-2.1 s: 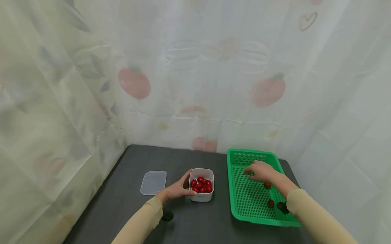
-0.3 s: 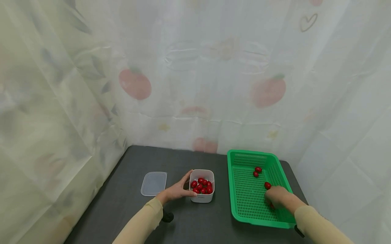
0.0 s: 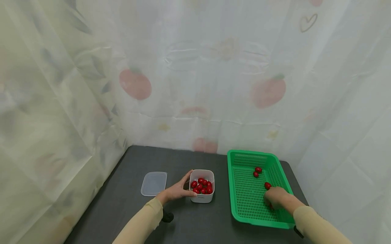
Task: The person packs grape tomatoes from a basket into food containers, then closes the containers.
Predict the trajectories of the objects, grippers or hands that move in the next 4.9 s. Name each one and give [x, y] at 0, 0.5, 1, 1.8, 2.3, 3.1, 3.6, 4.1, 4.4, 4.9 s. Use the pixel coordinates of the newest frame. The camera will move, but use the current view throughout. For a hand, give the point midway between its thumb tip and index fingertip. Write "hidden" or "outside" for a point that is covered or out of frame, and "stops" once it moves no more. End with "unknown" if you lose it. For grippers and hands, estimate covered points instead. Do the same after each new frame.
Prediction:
red grape tomato: [272, 207] [272, 207] [263, 193] [240, 174] [223, 172] [208, 176] [205, 182] hidden hidden hidden
right hand: [270, 205] [270, 205] [259, 195] [235, 176] [220, 174] [203, 178] [200, 184] [201, 187] [201, 188] [210, 178]

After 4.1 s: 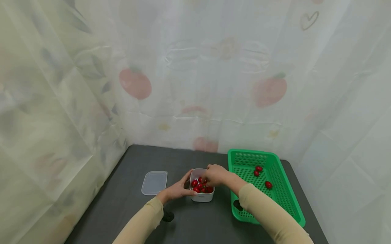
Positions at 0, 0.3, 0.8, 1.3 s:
right hand: [201, 186] [202, 187] [211, 177] [236, 170]

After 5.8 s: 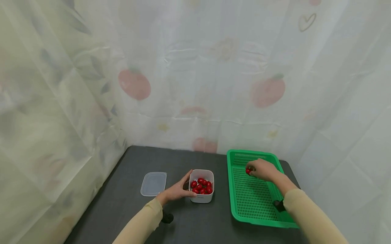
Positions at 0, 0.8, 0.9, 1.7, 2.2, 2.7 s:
red grape tomato: [249, 171] [223, 166] [220, 166] [203, 171] [200, 175] [197, 178]
right hand: [244, 173] [218, 168] [215, 168] [199, 173] [196, 176] [197, 176]

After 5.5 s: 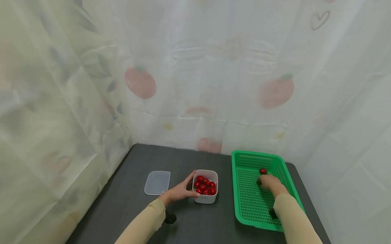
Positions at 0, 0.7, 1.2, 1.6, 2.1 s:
red grape tomato: [260, 182] [261, 186] [257, 179] [250, 171] [241, 169]
right hand: [257, 186] [258, 188] [253, 180] [245, 174] [237, 171]

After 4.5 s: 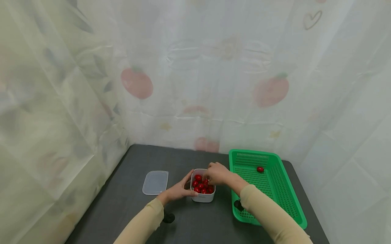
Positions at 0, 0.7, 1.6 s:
right hand: [202, 183] [218, 169] [251, 172]

